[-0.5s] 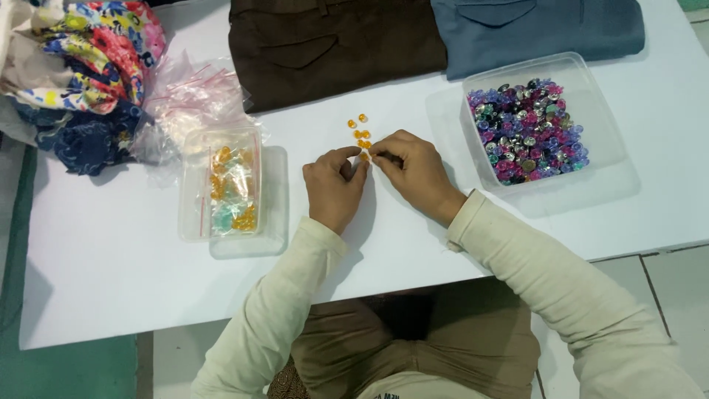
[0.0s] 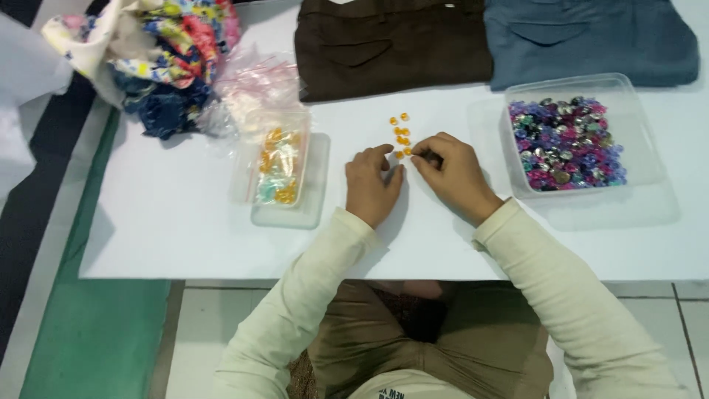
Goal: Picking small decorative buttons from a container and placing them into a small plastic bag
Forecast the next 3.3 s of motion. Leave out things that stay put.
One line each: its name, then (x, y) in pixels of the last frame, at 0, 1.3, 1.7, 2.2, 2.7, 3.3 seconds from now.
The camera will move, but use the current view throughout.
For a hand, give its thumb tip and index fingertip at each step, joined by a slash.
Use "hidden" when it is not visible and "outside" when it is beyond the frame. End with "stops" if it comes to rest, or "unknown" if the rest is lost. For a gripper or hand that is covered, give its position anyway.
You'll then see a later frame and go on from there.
small clear plastic zip bag: hidden (260, 91) (309, 51) (431, 115) (440, 99) (418, 113)
left hand: (400, 170)/(392, 150) (245, 97)/(244, 93) (299, 46)/(309, 50) (401, 109)/(397, 90) (442, 136)/(439, 122) (436, 138)/(435, 143)
right hand: (416, 159)/(414, 153) (422, 171)/(418, 168) (435, 141)/(436, 131) (449, 126)/(447, 132) (438, 140)/(435, 129) (440, 143)/(432, 133)

